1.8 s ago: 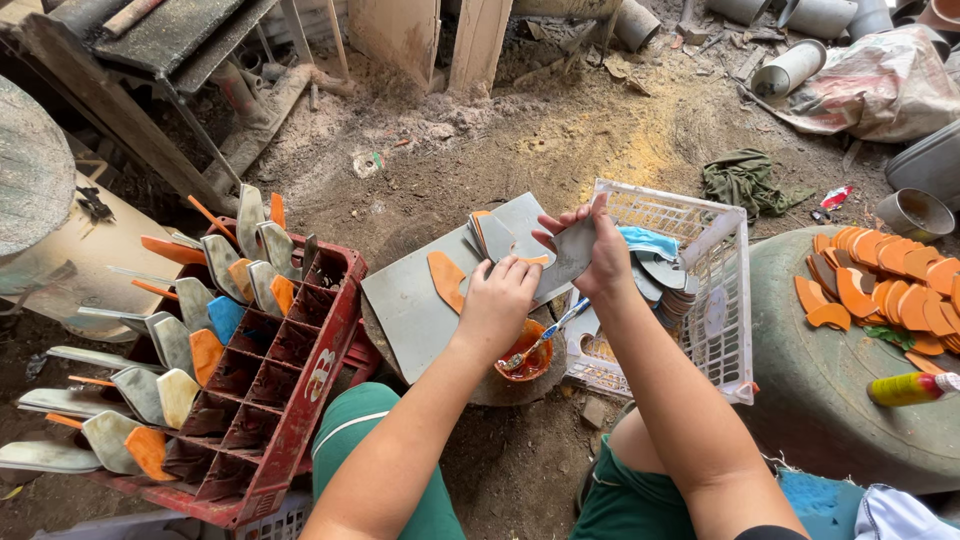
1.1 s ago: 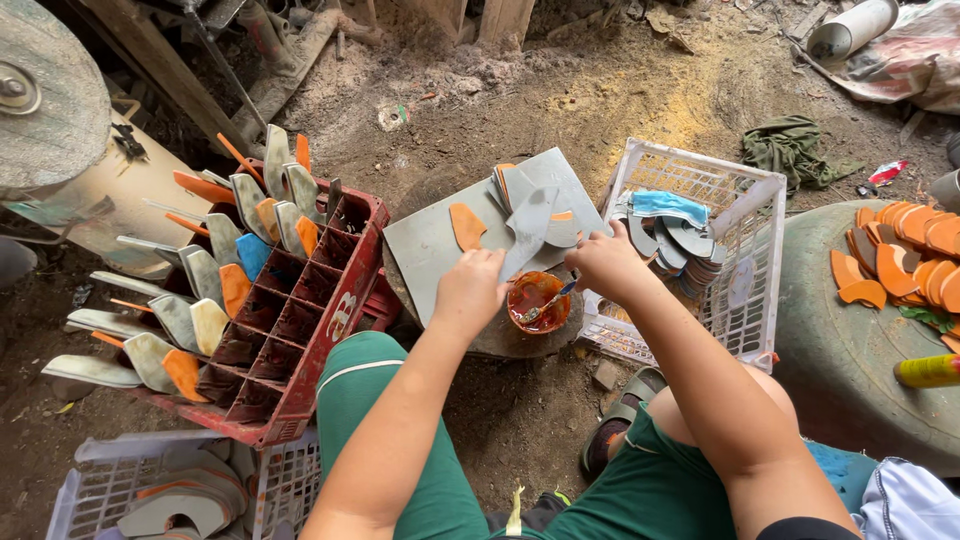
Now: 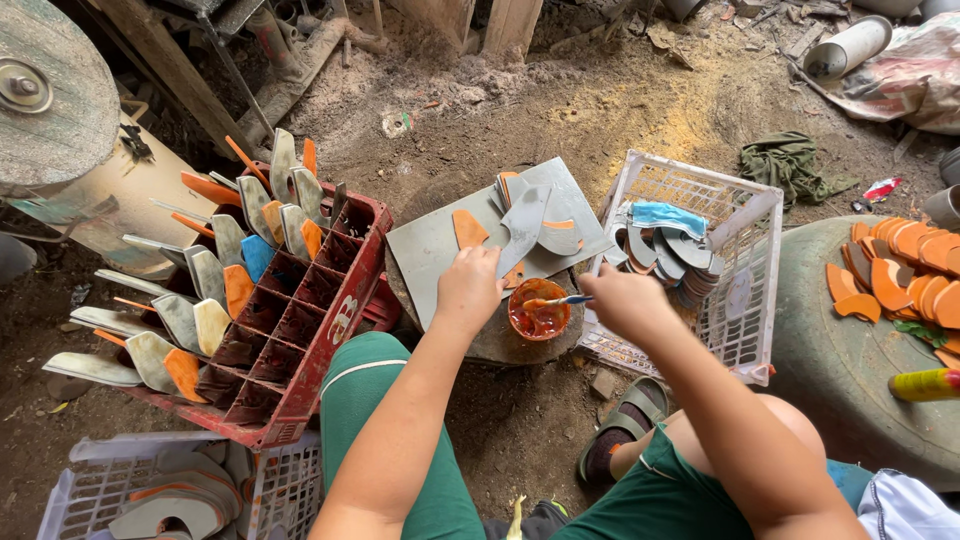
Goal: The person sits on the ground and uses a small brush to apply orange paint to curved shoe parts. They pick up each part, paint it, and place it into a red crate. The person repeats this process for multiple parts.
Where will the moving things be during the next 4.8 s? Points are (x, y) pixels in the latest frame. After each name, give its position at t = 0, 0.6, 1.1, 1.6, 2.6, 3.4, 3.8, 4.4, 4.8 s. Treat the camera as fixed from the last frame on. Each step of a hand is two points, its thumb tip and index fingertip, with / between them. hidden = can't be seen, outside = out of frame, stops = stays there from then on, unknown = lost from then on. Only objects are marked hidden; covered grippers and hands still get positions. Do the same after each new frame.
blue and white toothbrush: (570, 300) (660, 229) (617, 247) (608, 252) (568, 250) (545, 274) (588, 238) (557, 251) (567, 245)
left hand: (504, 285)/(498, 255) (495, 276)/(488, 242) (489, 277)/(495, 237) (488, 273)/(486, 236) (486, 275)/(497, 245) (483, 272)/(486, 250) (493, 267)/(495, 242) (501, 276)/(503, 248) (502, 273)/(505, 246)
right hand: (589, 309)/(593, 298) (682, 257)/(692, 244) (643, 265)/(647, 253) (629, 274)/(623, 251) (586, 261)/(579, 251) (570, 281)/(559, 273) (601, 257)/(594, 248) (579, 258)/(575, 250) (580, 261)/(572, 250)

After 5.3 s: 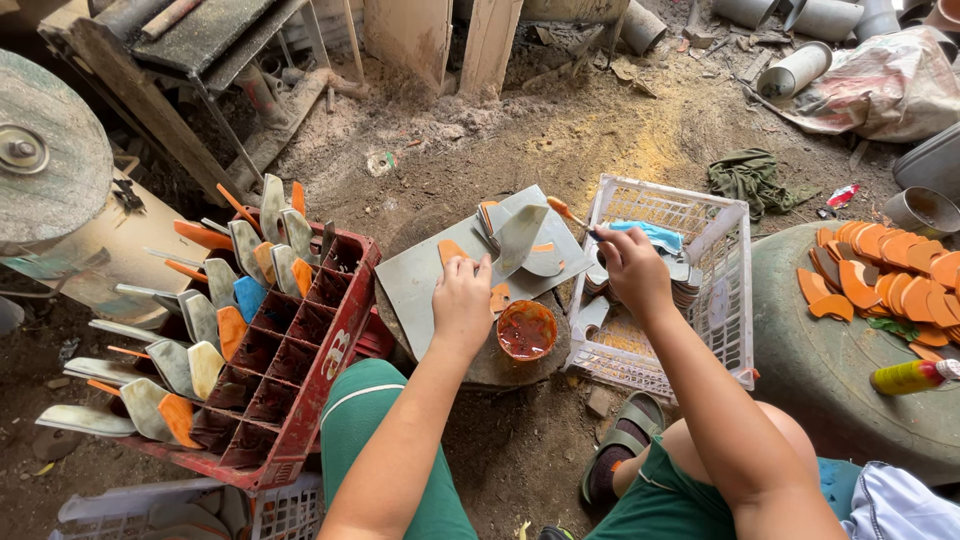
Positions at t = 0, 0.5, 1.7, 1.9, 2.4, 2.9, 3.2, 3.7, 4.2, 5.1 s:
gray curved shoe parts, stacked together: (513, 246) (505, 245) (518, 255) (506, 248) (496, 241) (501, 233) (472, 245) (478, 242) (497, 258) (506, 261)
blue and white toothbrush: (590, 229) (547, 273) (574, 246) (544, 270) (540, 281) (560, 326) (573, 291) (581, 263) (558, 273) (573, 257)
left hand: (481, 292)/(485, 258) (485, 291)/(478, 268) (482, 288)/(490, 270) (487, 288)/(481, 257) (489, 286)/(476, 267) (502, 265)/(506, 256) (467, 266)/(481, 257) (451, 269)/(486, 259) (470, 273)/(502, 272) (481, 275)/(511, 279)
right hand: (596, 246)/(594, 233) (558, 283)/(553, 273) (583, 262)/(577, 250) (553, 287)/(547, 277) (550, 291)/(543, 281) (564, 330)/(566, 325) (593, 297)/(593, 290) (602, 277)/(598, 283) (567, 291)/(565, 277) (564, 278)/(563, 272)

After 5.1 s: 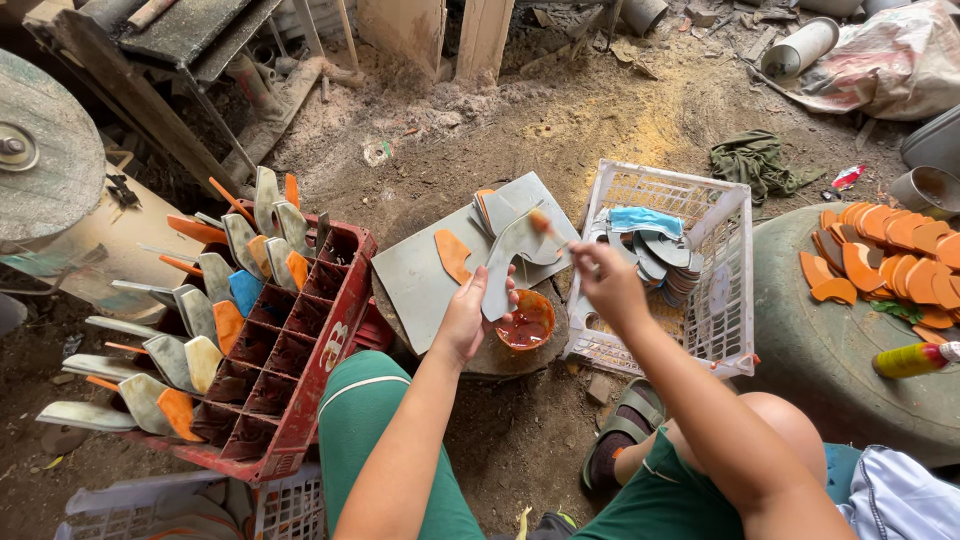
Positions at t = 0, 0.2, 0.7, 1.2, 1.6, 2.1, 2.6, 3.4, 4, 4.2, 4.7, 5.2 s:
blue and white toothbrush: (571, 247) (569, 247) (600, 236) (567, 252) (557, 256) (580, 239) (569, 249) (616, 221) (576, 258) (588, 234) (580, 238) (569, 244)
left hand: (478, 267)/(510, 270) (470, 264)/(500, 266) (461, 264)/(493, 261) (466, 264)/(498, 263) (466, 259)/(500, 258) (470, 267)/(504, 269) (469, 267)/(504, 269) (472, 268)/(506, 272) (460, 265)/(496, 267) stops
right hand: (562, 269)/(562, 262) (576, 264)/(571, 254) (605, 261)/(597, 249) (568, 269)/(569, 261) (566, 270)/(568, 262) (581, 260)/(581, 255) (590, 254)/(587, 249) (613, 237)/(608, 229) (587, 263)/(587, 256) (595, 245)/(600, 241) (588, 252)/(590, 238) (573, 259)/(574, 251)

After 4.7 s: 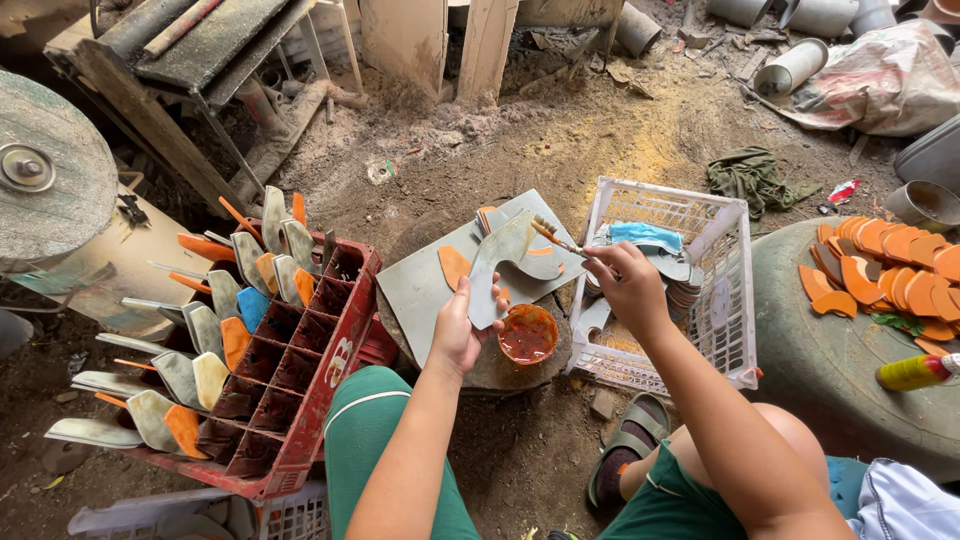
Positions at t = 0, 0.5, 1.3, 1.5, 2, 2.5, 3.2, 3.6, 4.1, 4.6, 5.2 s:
gray curved shoe parts, stacked together: (490, 256) (496, 256) (497, 256) (497, 258) (500, 261) (503, 258) (499, 255) (490, 251) (538, 231) (562, 286) (488, 263)
blue and white toothbrush: (579, 252) (568, 258) (550, 269) (564, 256) (557, 264) (547, 272) (573, 252) (554, 267) (612, 223) (588, 243) (561, 327)
left hand: (461, 277)/(494, 276) (465, 277)/(499, 276) (469, 276)/(502, 275) (469, 277)/(501, 280) (470, 278)/(502, 283) (471, 278)/(502, 281) (470, 275)/(504, 275) (484, 280)/(504, 266) (521, 301)/(475, 242) (519, 310)/(539, 277) (472, 306)/(462, 279)
right hand: (587, 265)/(589, 252) (572, 272)/(573, 264) (555, 289)/(553, 277) (565, 277)/(564, 268) (559, 280)/(560, 274) (556, 284)/(556, 279) (579, 265)/(580, 259) (548, 286)/(538, 298) (587, 254)/(587, 258) (588, 278)/(584, 280) (567, 335)/(574, 328)

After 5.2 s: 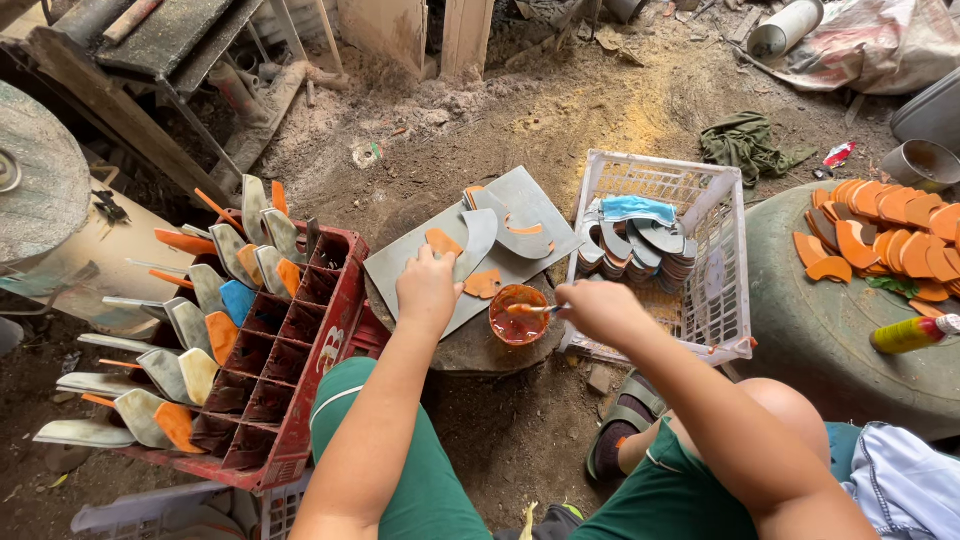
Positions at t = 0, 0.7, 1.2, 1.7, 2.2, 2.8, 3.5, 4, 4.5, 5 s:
gray curved shoe parts, stacked together: (475, 247) (484, 251) (487, 257) (506, 261) (510, 263) (509, 263) (513, 265) (520, 283) (509, 290) (506, 292)
blue and white toothbrush: (552, 309) (551, 289) (570, 292) (551, 283) (565, 270) (552, 295) (549, 283) (567, 285) (578, 264) (556, 290)
left hand: (461, 292)/(449, 265) (468, 292)/(458, 266) (475, 296)/(462, 271) (488, 302)/(482, 269) (488, 302)/(484, 268) (484, 301)/(482, 268) (491, 305)/(485, 274) (479, 315)/(486, 284) (465, 318)/(476, 290) (465, 319)/(477, 291)
right hand: (558, 316)/(566, 309) (565, 299)/(571, 289) (580, 302)/(582, 296) (562, 297)/(563, 291) (567, 287)/(568, 285) (564, 304)/(565, 303) (566, 295)/(570, 289) (587, 283)/(585, 279) (586, 288)/(582, 279) (574, 297)/(574, 294)

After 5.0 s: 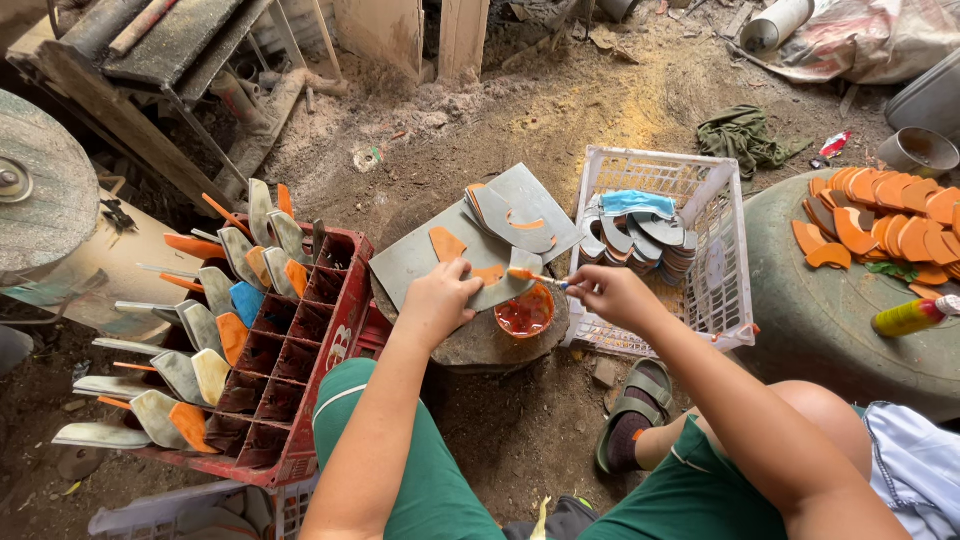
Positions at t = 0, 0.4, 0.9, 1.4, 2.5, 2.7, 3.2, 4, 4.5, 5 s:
gray curved shoe parts, stacked together: (507, 285) (517, 281) (504, 273) (501, 275) (495, 265) (500, 261) (513, 279) (514, 282) (461, 285) (449, 284)
blue and white toothbrush: (557, 282) (572, 262) (571, 271) (551, 286) (568, 265) (577, 252) (578, 245) (582, 258) (549, 295) (561, 285)
left hand: (468, 313)/(479, 284) (473, 317)/(483, 287) (469, 311)/(472, 280) (469, 313)/(474, 279) (468, 301)/(470, 270) (471, 302)/(472, 271) (472, 314)/(482, 283) (471, 317)/(481, 285) (444, 294)/(468, 284) (432, 296)/(459, 283)
right hand: (574, 288)/(574, 284) (579, 276)/(581, 270) (580, 287)/(579, 282) (572, 288)/(570, 278) (586, 281)/(579, 270) (588, 266)/(586, 256) (585, 266)/(584, 254) (592, 270)/(596, 264) (557, 303)/(566, 300) (575, 290)/(576, 281)

